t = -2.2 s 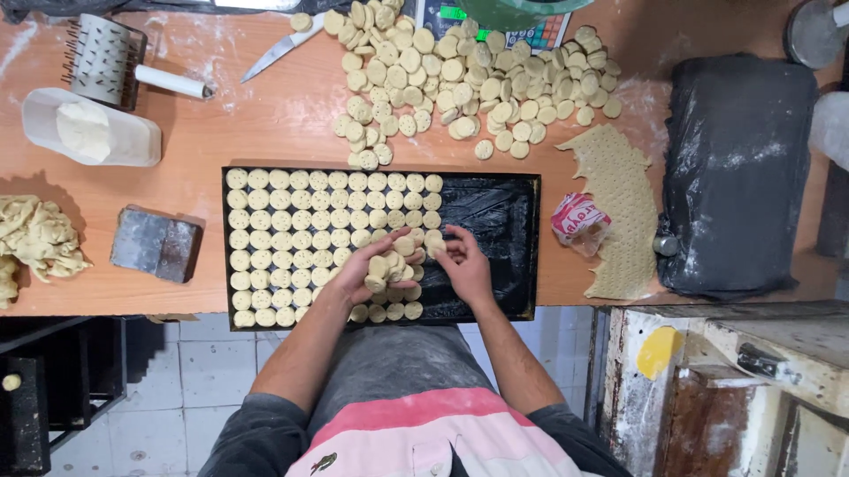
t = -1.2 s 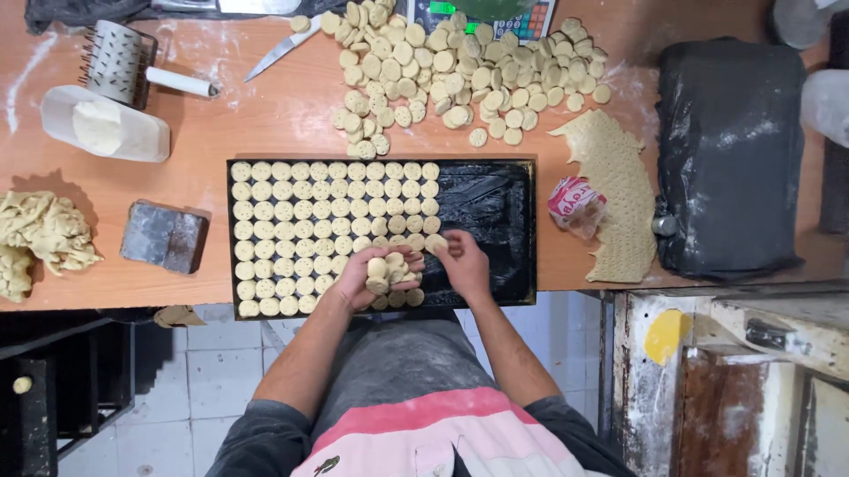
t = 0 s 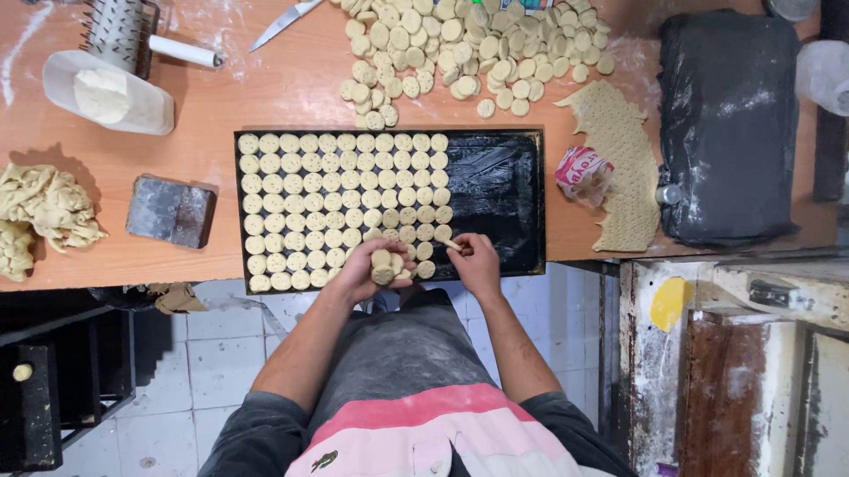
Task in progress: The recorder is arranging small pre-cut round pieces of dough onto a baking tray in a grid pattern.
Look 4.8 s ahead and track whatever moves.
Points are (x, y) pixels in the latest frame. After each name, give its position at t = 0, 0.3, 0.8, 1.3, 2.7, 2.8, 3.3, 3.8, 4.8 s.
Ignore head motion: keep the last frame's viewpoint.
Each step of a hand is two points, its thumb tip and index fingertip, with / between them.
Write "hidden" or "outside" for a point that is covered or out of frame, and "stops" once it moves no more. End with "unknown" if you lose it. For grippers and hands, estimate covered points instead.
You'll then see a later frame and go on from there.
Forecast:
small handful of dough rounds: (387, 266) (390, 265) (405, 262) (393, 269) (399, 196) (403, 200) (420, 177) (411, 185) (411, 191)
dough round: hidden hidden hidden (444, 267) (447, 237) stops
dough round: hidden hidden hidden hidden hidden hidden (432, 171) (454, 147) (457, 138)
left hand: (389, 239)/(406, 247) (391, 237)/(407, 246) (401, 229)/(424, 247) (395, 249)/(406, 252) (412, 189)/(409, 186) (415, 193)/(414, 192) (434, 186)/(419, 165) (422, 192)/(419, 184) (420, 200)/(418, 194)
right hand: (449, 253)/(455, 243) (441, 263)/(447, 252) (409, 282)/(411, 249) (446, 273)/(451, 261) (449, 143)/(459, 131) (450, 141)/(460, 128) (430, 184)/(433, 173) (456, 152)/(461, 150) (456, 175)/(465, 171)

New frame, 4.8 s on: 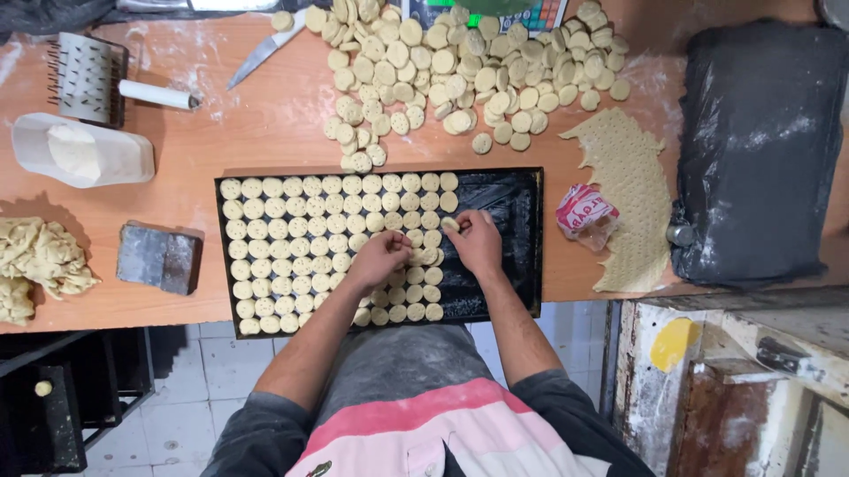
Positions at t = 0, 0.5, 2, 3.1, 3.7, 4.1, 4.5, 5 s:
small handful of dough rounds: (401, 248) (399, 254) (401, 266) hidden hidden hidden hidden hidden
large handful of dough rounds: hidden hidden hidden hidden (361, 138) (367, 126) (319, 131) (326, 133)
left hand: (409, 259)/(409, 249) (412, 251)/(414, 247) (405, 273)/(411, 249) (406, 259)/(407, 242) (354, 161)/(340, 124) (366, 148)/(359, 120) (310, 106)/(331, 104) (315, 116)/(339, 111)
right hand: (449, 231)/(460, 224) (456, 231)/(457, 217) (448, 245)/(453, 231) (452, 263)/(458, 246) (408, 193)/(415, 175) (352, 148)/(379, 121) (326, 91)/(340, 71) (353, 39)/(363, 1)

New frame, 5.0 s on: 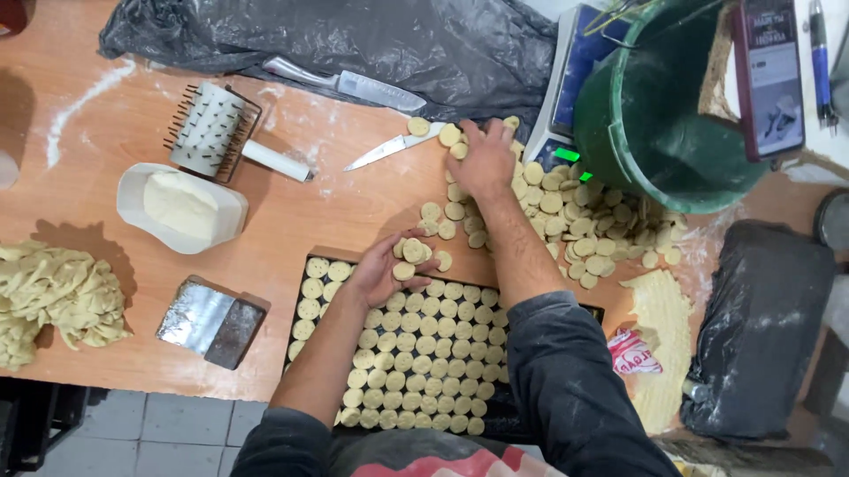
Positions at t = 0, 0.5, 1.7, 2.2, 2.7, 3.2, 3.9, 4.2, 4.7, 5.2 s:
large handful of dough rounds: (411, 256) (410, 246) (405, 262) (410, 264) (417, 265) (413, 264) (387, 241) (368, 252) (351, 247) (342, 242)
white-handled paring knife: (395, 146) (395, 146) (395, 146) (395, 146) (395, 146) (395, 146) (395, 146) (395, 146) (369, 144) (389, 132)
left hand: (398, 232)/(421, 229) (396, 223)/(417, 217) (388, 238)/(420, 230) (397, 231)/(426, 233) (404, 229)/(432, 234) (400, 238)/(427, 232) (357, 216)/(388, 205) (351, 216)/(377, 208) (325, 225)/(358, 208) (313, 221)/(343, 202)
right hand: (445, 158)/(463, 126) (449, 181)/(448, 153) (479, 152)/(491, 109) (468, 166)/(490, 136) (444, 197)/(445, 165) (437, 210)/(436, 177) (429, 213)/(416, 196) (372, 264)/(350, 239) (395, 142)/(402, 124) (409, 236)/(394, 214)

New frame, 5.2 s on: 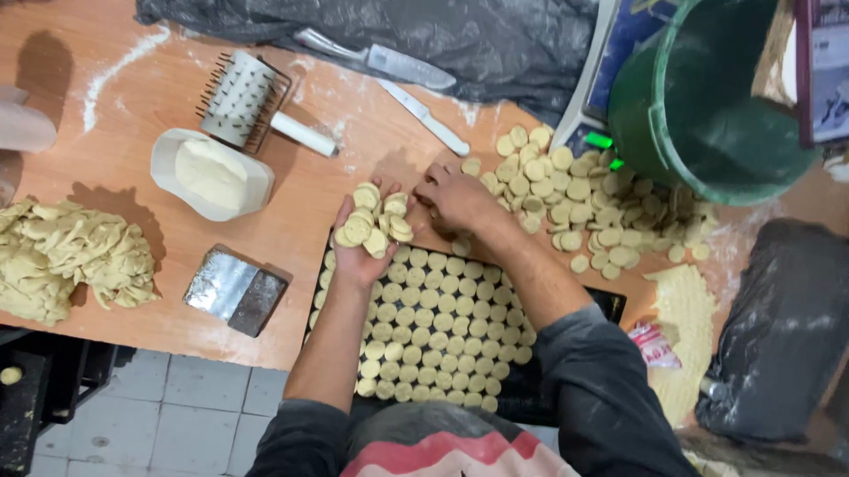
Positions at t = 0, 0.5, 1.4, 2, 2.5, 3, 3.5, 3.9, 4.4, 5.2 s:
large handful of dough rounds: (374, 220) (384, 223) (402, 257) (399, 265) (415, 292) (458, 319) (482, 338) (471, 359) (459, 369) (460, 389)
dough round: hidden hidden hidden hidden hidden (511, 328) (524, 357) (533, 377) (517, 374) hidden
left hand: (346, 196)/(376, 179) (356, 200)/(381, 183) (373, 227)/(403, 208) (378, 229)/(410, 217) (419, 245)/(452, 241) (461, 275)/(493, 276) (488, 296)/(518, 298) (475, 324)/(504, 326) (461, 339)/(489, 337) (465, 360)/(493, 357)
right hand: (436, 221)/(423, 196) (442, 244)/(434, 212) (464, 233)/(437, 209) (456, 237)/(452, 225) (445, 327)/(439, 295) (511, 333)/(515, 314) (565, 369)/(571, 356) (531, 390)/(543, 372) (519, 383)/(527, 371) (519, 454)/(520, 446)

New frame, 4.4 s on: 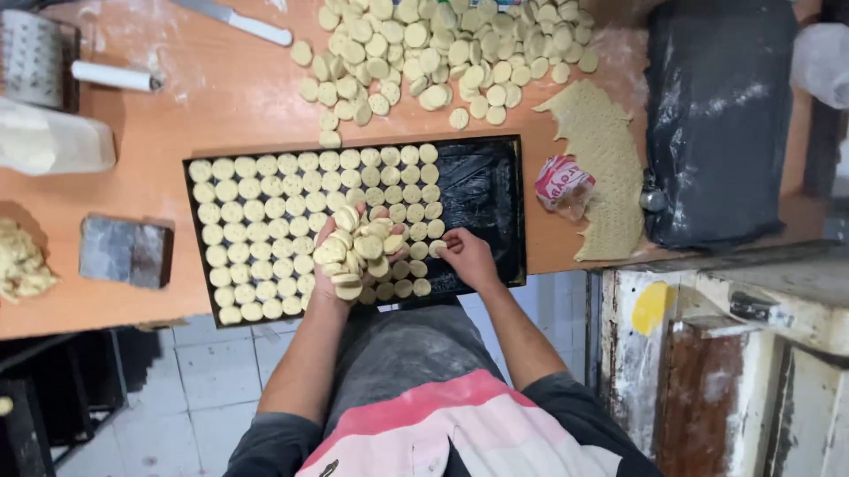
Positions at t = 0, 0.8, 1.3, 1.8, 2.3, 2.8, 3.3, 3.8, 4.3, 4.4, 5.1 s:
large handful of dough rounds: (357, 249) (371, 272) (371, 295) (349, 289) (358, 287) (369, 281) (360, 274) (362, 261) (370, 227) (368, 223) (367, 201)
dough round: hidden hidden (397, 290) (432, 265) (427, 259) stops
left hand: (345, 217)/(378, 210) (361, 240)/(394, 231) (360, 257)/(406, 248) (339, 258)/(382, 249) (343, 255)/(384, 246) (350, 254)/(388, 246) (344, 250)/(380, 242) (342, 232)/(377, 224) (346, 173)/(366, 214) (347, 184)/(368, 198) (350, 176)/(380, 165)
right hand: (438, 253)/(445, 241) (387, 281)/(386, 273) (388, 306)/(399, 295) (433, 267)/(442, 259) (435, 263)/(444, 256) (430, 267)/(443, 245) (432, 282)/(434, 269) (396, 274)/(398, 261) (442, 152)/(447, 142) (434, 163)/(444, 137) (392, 224)/(397, 205)

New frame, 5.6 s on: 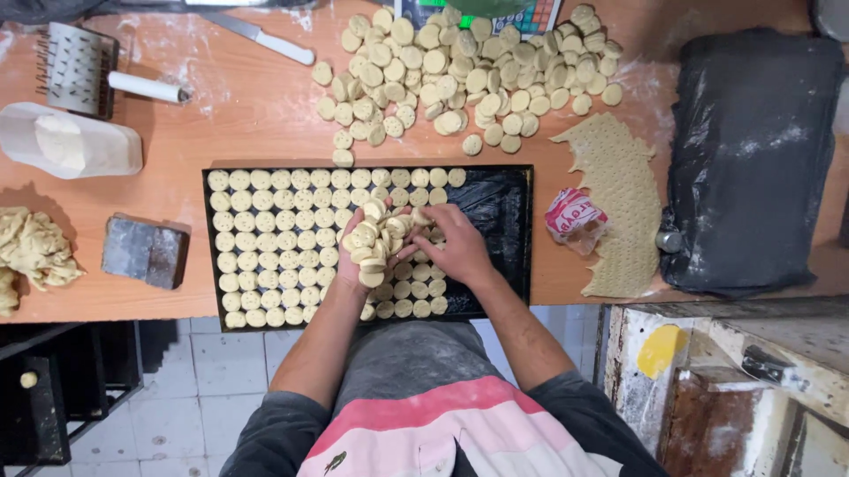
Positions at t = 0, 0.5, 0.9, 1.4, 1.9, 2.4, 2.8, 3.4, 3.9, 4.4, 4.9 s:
large handful of dough rounds: (377, 238) (359, 252) (369, 254) (381, 258) (394, 280) (392, 278) (391, 278) (393, 287) (370, 282) (385, 293) (390, 289)
dough round: (421, 216) (426, 211) (457, 198) (455, 199) stops
dough round: hidden hidden hidden hidden (414, 244) (457, 223) (454, 219) stops
dough round: hidden hidden hidden hidden hidden hidden hidden (432, 232) (456, 236) (452, 240) (451, 245)
left hand: (355, 204)/(391, 195) (341, 220)/(370, 212) (360, 204)/(368, 244) (366, 212)/(405, 218) (400, 242)/(423, 252) (393, 241)/(423, 248) (390, 246)/(420, 247) (392, 253)/(427, 251) (360, 245)/(397, 245) (379, 254)/(416, 253) (389, 254)/(419, 257)
right hand: (415, 238)/(422, 209) (421, 225)/(432, 201) (452, 214)/(458, 200) (445, 208)/(454, 195) (410, 260)/(411, 248) (458, 225)/(467, 217) (451, 233)/(463, 212) (420, 240)/(427, 218) (457, 243)/(464, 230) (449, 254)/(462, 233) (420, 282)/(426, 269)

